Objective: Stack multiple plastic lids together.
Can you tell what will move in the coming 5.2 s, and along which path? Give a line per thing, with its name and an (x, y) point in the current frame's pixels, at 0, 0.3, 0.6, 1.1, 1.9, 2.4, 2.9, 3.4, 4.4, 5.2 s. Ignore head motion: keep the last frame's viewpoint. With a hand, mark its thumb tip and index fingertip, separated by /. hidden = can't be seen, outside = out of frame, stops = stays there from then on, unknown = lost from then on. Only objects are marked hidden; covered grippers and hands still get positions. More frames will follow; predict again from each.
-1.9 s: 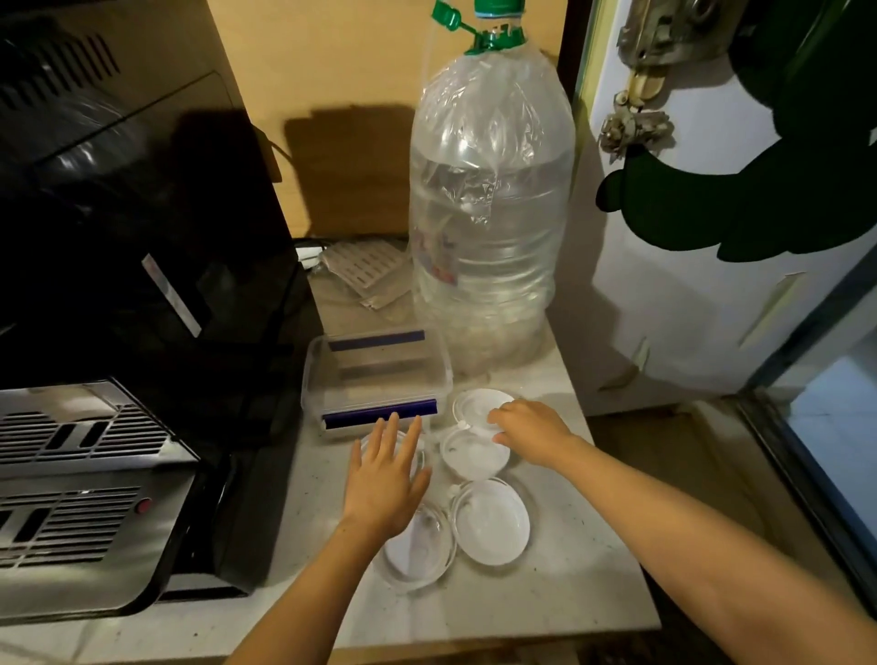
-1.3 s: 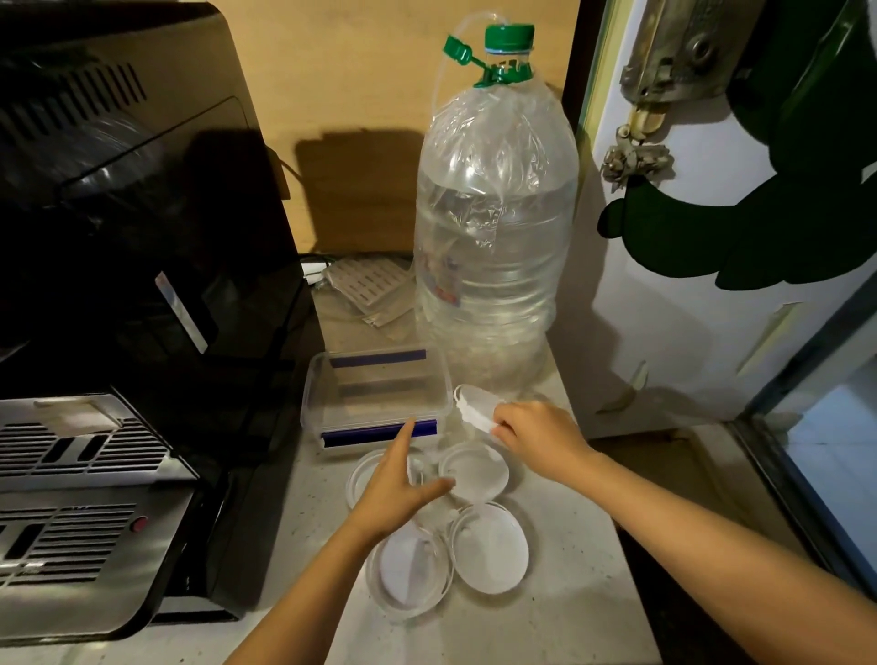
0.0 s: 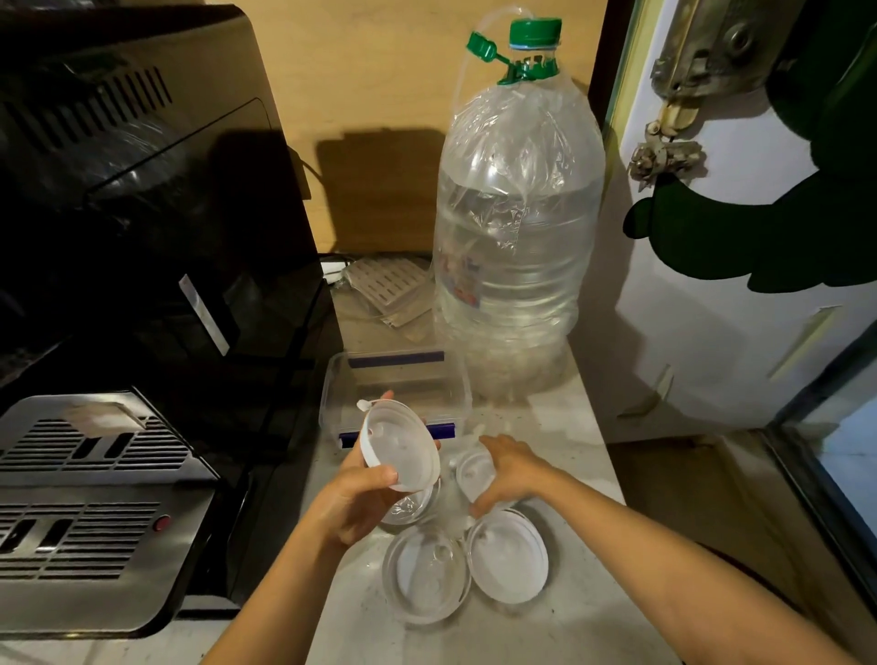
white plastic cup lid: (399, 444) (395, 448) (403, 439) (409, 421) (413, 441) (410, 499) (411, 509) (413, 489) (385, 501) (343, 548)
white plastic cup lid: (481, 474) (482, 465) (496, 406) (429, 411) (423, 435) (417, 498) (419, 508) (420, 487) (389, 504) (344, 553)
white plastic cup lid: (507, 555) (507, 555) (507, 555) (507, 555) (507, 555) (500, 558) (509, 541) (457, 481) (400, 497) (349, 551)
left hand: (411, 482)/(407, 400) (405, 490)/(408, 414) (418, 480)/(419, 403) (435, 449)/(449, 395) (442, 473)/(446, 418) (433, 527)/(434, 469) (430, 537)/(432, 477) (429, 513)/(453, 460) (405, 527)/(428, 475) (356, 580)/(373, 515)
right hand: (467, 513)/(480, 431) (471, 502)/(483, 424) (476, 448)/(494, 356) (405, 466)/(421, 351) (407, 489)/(413, 382) (480, 599)/(480, 487) (493, 584)/(499, 476) (437, 547)/(439, 409) (397, 560)/(395, 423) (396, 620)/(413, 519)

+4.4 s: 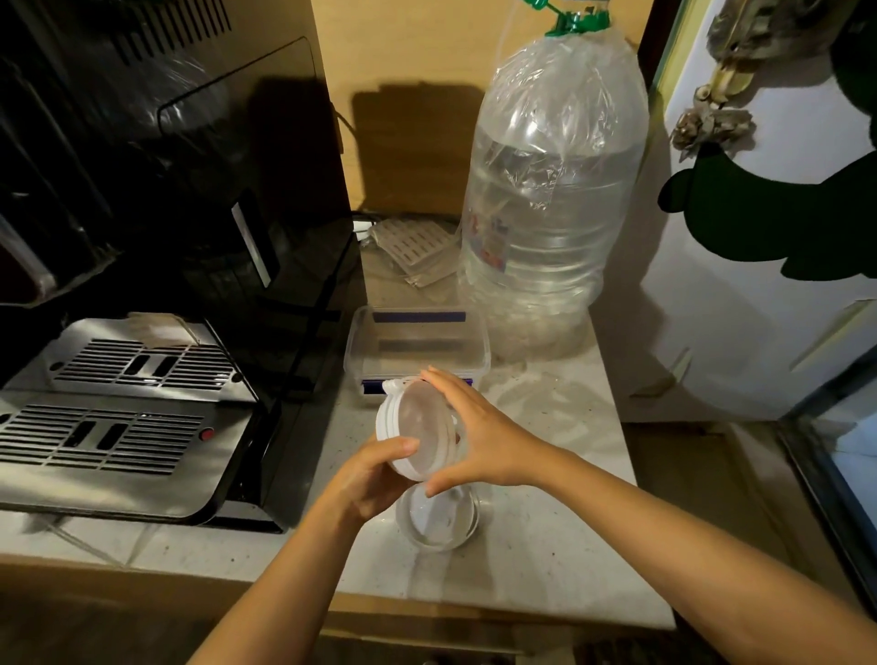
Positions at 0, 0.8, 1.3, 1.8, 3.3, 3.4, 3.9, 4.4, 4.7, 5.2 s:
white plastic cup lid: (408, 432) (366, 474) (364, 463) hidden hidden hidden hidden hidden hidden hidden
white plastic cup lid: (414, 431) (370, 472) (368, 461) hidden hidden hidden hidden hidden hidden hidden
white plastic cup lid: (423, 428) (372, 475) (368, 466) (389, 447) hidden hidden hidden hidden hidden hidden
translucent white plastic cup lid: (438, 511) (429, 515) (458, 464) (410, 442) (357, 436) (355, 436) (352, 433) (377, 409) (396, 393) hidden
translucent white plastic cup lid: (421, 434) (421, 434) (421, 434) (421, 434) (421, 434) (410, 431) (408, 431) (427, 387) (407, 383) (403, 401)
left hand: (428, 451)/(449, 415) (380, 495)/(394, 449) (369, 479)/(390, 437) (376, 434)/(420, 415) (356, 451)/(378, 421) (354, 451)/(374, 423) (351, 441)/(370, 421) (371, 414)/(400, 395) (384, 386)/(424, 371) (388, 404)/(425, 382)
right hand: (415, 486)/(420, 366) (408, 546)/(428, 461) (448, 506)/(457, 423) (425, 487)/(396, 385) (409, 475)/(430, 414) (392, 465)/(428, 407) (395, 462)/(424, 404) (437, 434)/(417, 350) (433, 422)/(393, 345) (444, 418)/(380, 373)

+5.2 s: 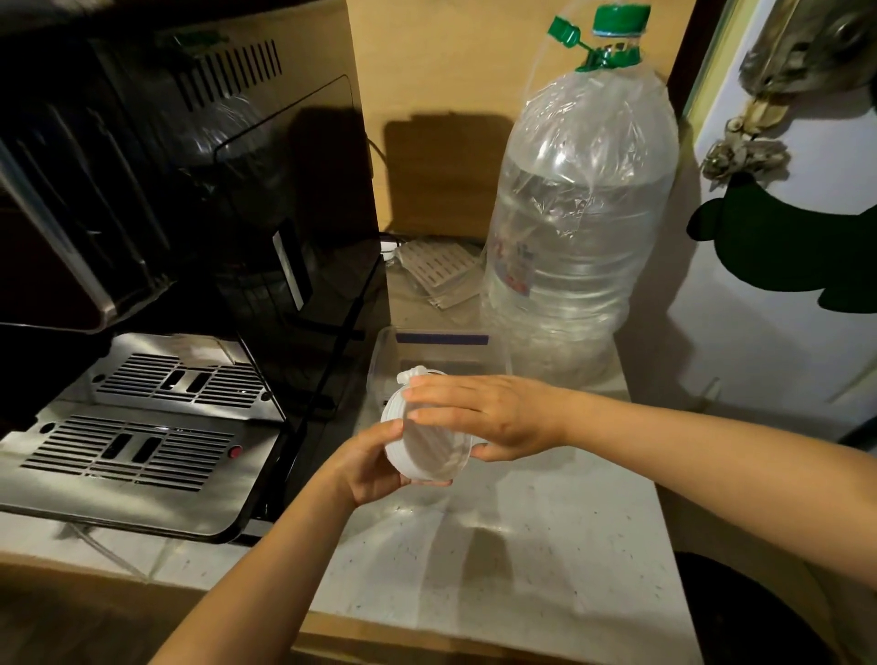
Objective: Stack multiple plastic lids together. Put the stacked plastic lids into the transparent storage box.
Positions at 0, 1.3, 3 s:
translucent white plastic cup lid: (430, 431) (454, 352) (446, 367)
left hand: (414, 431)/(449, 408) (463, 395)/(444, 301) (452, 397)/(426, 345)
right hand: (467, 445)/(405, 398) (455, 387)/(439, 305) (458, 385)/(458, 352)

